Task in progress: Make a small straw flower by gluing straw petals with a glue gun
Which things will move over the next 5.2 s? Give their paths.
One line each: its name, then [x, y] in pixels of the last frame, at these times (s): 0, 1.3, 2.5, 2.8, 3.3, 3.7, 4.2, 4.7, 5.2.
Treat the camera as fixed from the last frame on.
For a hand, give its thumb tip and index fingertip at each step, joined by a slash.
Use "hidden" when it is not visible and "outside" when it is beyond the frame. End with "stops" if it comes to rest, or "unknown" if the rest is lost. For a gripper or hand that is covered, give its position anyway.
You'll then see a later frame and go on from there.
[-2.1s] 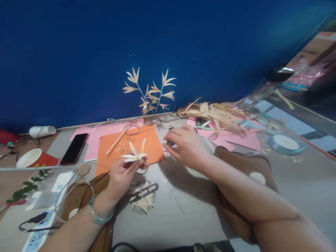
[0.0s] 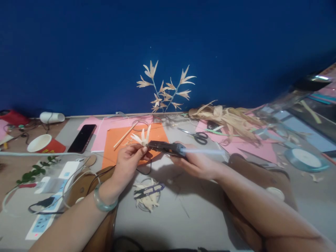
small straw flower: [143, 141] [144, 142] [144, 142] [143, 140] [148, 147] [150, 157] [160, 164] [164, 170] [165, 172]
black hot glue gun: [169, 149] [170, 152] [171, 153] [176, 139] [180, 135] [182, 137] [193, 140] stops
left hand: [149, 147]/[149, 151] [148, 147]/[148, 152] [148, 147]/[148, 152] [147, 147]/[147, 151] [150, 153]/[149, 156] [151, 160]/[150, 160] [161, 167]/[159, 168] [161, 171]/[163, 173] [161, 172]/[164, 173]
right hand: [173, 156]/[175, 162] [174, 160]/[175, 163] [175, 160]/[177, 162] [180, 145]/[178, 140] [192, 142]/[188, 137] [191, 143]/[189, 138] [170, 160]/[168, 159] [167, 164]/[170, 167] [166, 168]/[169, 170]

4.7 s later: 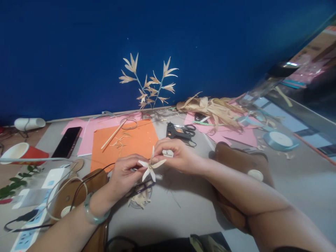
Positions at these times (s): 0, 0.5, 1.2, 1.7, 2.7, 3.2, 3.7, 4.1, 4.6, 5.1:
left hand: [148, 167]/[150, 169] [148, 168]/[152, 169] [147, 168]/[150, 169] [145, 165]/[147, 165] [148, 166]/[146, 164] [147, 166]/[147, 166] [147, 166]/[150, 167] [147, 169]/[150, 168] stops
right hand: [152, 160]/[156, 162] [150, 164]/[156, 165] [151, 163]/[153, 167] [152, 164]/[151, 165] [151, 170]/[150, 165] [151, 170]/[151, 167] [153, 167]/[151, 162] [151, 164]/[156, 164] [152, 162]/[155, 166] [152, 163]/[156, 168]

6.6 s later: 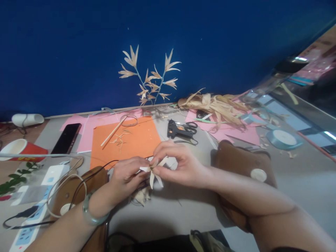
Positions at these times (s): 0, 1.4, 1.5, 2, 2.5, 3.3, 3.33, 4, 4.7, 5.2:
small straw flower: [153, 172] [151, 157] [150, 158] [149, 157] stops
left hand: [149, 171]/[151, 173] [148, 162]/[147, 163] [147, 161]/[148, 162] [147, 161]/[146, 162] [147, 161]/[147, 163] [144, 160]/[145, 162] stops
right hand: [153, 169]/[154, 167] [152, 155]/[150, 142] [151, 157]/[150, 142] [150, 163]/[149, 146] [150, 164]/[149, 148] [163, 149]/[163, 130] [163, 149]/[163, 130] [162, 149]/[161, 131] stops

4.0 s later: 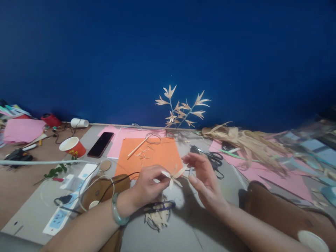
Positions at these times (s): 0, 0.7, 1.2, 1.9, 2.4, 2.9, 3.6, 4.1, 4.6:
small straw flower: [174, 176] [173, 177] [173, 176] [169, 171] [167, 174] [170, 176] stops
right hand: [190, 174]/[189, 156] [189, 174]/[189, 156] [189, 174]/[187, 157] [188, 176]/[187, 157] [185, 177]/[184, 160] [181, 179]/[181, 168] [180, 181]/[179, 173] stops

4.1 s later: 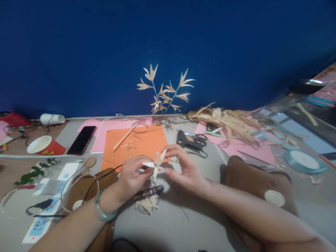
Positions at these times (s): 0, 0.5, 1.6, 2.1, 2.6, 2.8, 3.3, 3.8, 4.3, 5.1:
right hand: [164, 168]/[164, 159] [164, 167]/[163, 160] [161, 169]/[162, 166] [161, 168]/[161, 165] [160, 169]/[159, 168] [160, 169]/[160, 172] [162, 169]/[159, 173] [162, 168]/[161, 171] [162, 168]/[161, 171] [163, 168]/[164, 174]

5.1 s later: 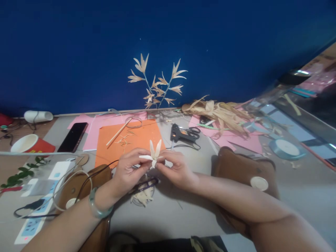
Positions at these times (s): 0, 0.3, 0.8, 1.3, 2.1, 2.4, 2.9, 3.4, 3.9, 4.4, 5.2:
small straw flower: [154, 156] [153, 155] [150, 156] [151, 162] [154, 168] [155, 168] [154, 166] [154, 168] [154, 169] [154, 169] [154, 165]
left hand: [152, 163]/[153, 164] [151, 163]/[153, 164] [153, 162]/[150, 163] [152, 166]/[152, 168] [149, 169]/[155, 167] stops

